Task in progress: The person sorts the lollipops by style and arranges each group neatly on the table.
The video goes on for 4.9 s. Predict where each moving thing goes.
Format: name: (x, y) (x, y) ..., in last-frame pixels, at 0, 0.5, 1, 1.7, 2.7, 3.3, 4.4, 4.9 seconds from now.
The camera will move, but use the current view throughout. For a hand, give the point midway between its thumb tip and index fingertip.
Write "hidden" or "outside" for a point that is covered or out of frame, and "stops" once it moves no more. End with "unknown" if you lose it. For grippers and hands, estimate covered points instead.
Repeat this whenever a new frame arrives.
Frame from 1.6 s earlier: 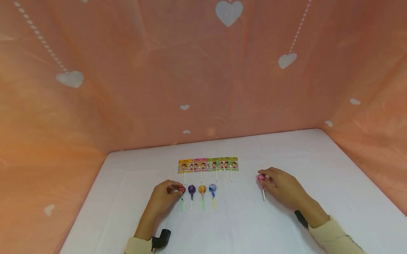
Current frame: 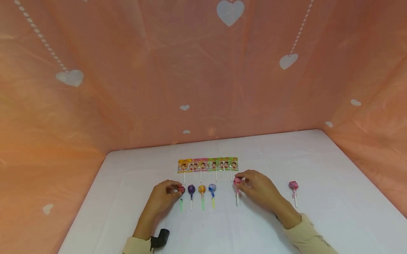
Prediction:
light pink round lollipop: (237, 184) (227, 185) (223, 187) stops
right hand: (233, 181) (223, 182) (219, 186) (218, 186) (251, 179) (288, 177) (290, 187) (291, 179)

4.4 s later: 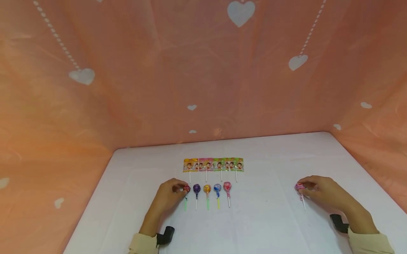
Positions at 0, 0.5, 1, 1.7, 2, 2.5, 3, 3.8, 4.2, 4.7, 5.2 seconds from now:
magenta round lollipop: (300, 189) (301, 183) (299, 180) (284, 182) (283, 183) (280, 184) (276, 185) (265, 182) (258, 181) (249, 182) (243, 185)
right hand: (296, 189) (297, 181) (295, 179) (281, 181) (279, 181) (277, 182) (272, 183) (262, 181) (256, 180) (246, 182) (239, 184)

